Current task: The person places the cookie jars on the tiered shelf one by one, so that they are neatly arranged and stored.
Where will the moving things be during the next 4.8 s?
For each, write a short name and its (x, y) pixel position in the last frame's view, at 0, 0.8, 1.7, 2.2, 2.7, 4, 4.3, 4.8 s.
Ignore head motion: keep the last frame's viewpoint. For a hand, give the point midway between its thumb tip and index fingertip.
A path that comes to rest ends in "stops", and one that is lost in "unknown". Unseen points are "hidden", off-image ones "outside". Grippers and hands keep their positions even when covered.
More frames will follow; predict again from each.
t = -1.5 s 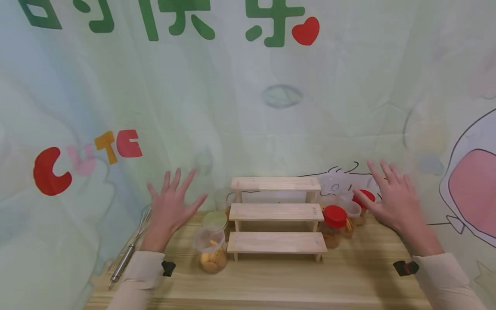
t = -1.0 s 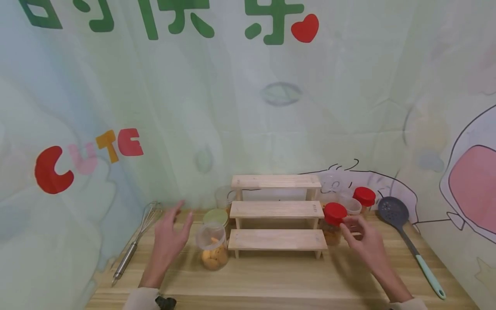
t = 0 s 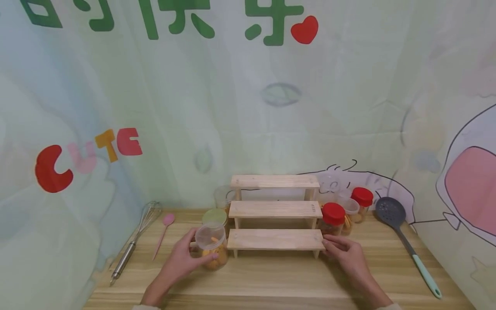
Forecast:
clear plastic cookie jar: (212, 246) (216, 229) (273, 181) (284, 172) (296, 168) stops
left hand: (205, 240) (208, 220) (265, 174) (274, 167) (285, 174) (261, 190) (232, 200) (204, 215)

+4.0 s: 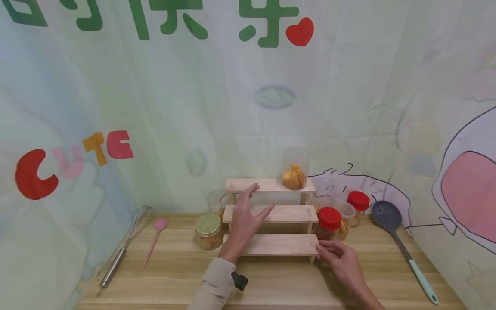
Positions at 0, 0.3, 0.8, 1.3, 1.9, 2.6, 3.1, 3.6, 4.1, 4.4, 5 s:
gold-lidded glass cookie jar: (209, 232) (209, 232) (209, 232) (207, 231) (207, 229) (205, 218) (218, 198) (250, 179) (266, 174) stops
left hand: (256, 194) (226, 205) (197, 220) (201, 227) (201, 226) (197, 214) (210, 194) (241, 175) (255, 173) (257, 176) (254, 178)

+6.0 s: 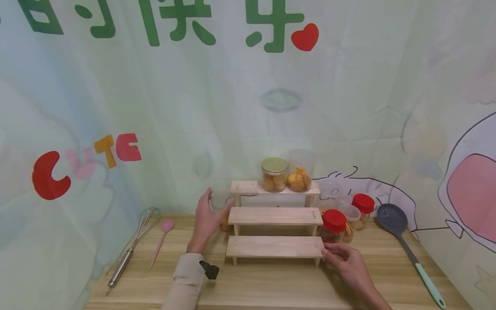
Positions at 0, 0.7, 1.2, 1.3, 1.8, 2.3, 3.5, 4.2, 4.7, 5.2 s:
clear plastic cookie jar: (223, 213) (223, 211) (222, 208) (220, 204) (218, 203) (216, 194) (247, 171) stops
left hand: (212, 195) (214, 199) (211, 193) (210, 190) (208, 188) (205, 178) (234, 155) (240, 171) (235, 180) (218, 211)

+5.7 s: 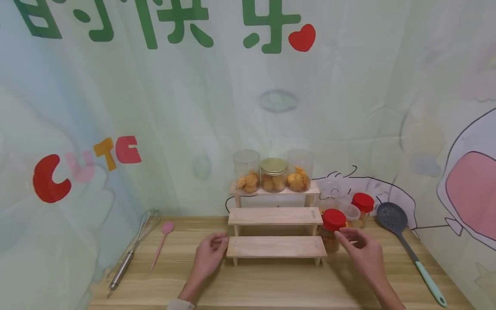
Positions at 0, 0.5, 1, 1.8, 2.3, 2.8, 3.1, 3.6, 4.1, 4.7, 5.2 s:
red-lidded cookie jar: (332, 229) (332, 230) (333, 229) (337, 217) (312, 209) (274, 207) (264, 204) (258, 200) stops
right hand: (326, 230) (323, 216) (323, 214) (327, 200) (304, 192) (265, 191) (253, 187) (248, 185) (252, 186) (305, 201) (339, 208)

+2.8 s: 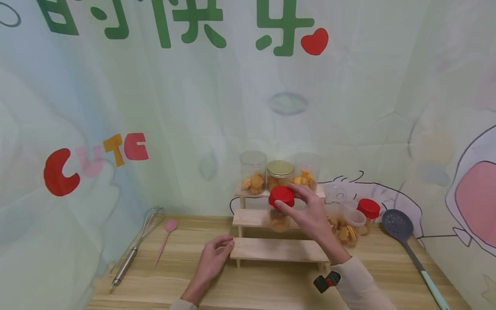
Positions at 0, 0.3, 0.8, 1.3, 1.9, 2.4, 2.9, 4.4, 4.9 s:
red-lidded cookie jar: (281, 209) (270, 205) (264, 202) stops
small cookie jar with translucent lid: (351, 228) (351, 228) (351, 228) (351, 228) (351, 228) (351, 228) (352, 227) (342, 213) (315, 205)
right hand: (271, 192) (259, 188) (255, 186) (259, 188) (311, 204) (344, 213) (346, 218) (334, 200) (309, 198)

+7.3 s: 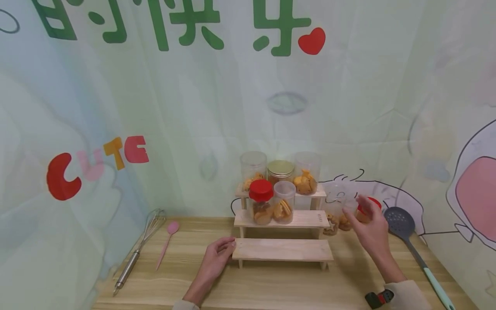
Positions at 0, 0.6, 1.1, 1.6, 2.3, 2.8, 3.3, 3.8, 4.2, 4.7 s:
red-lidded cookie jar: (367, 212) (367, 212) (366, 216) (366, 214) (368, 212) (371, 208) (351, 208) (325, 207) (313, 204) (306, 202)
right hand: (340, 201) (365, 204) (360, 211) (356, 214) (358, 212) (361, 207) (342, 206) (314, 205) (302, 202) (295, 201)

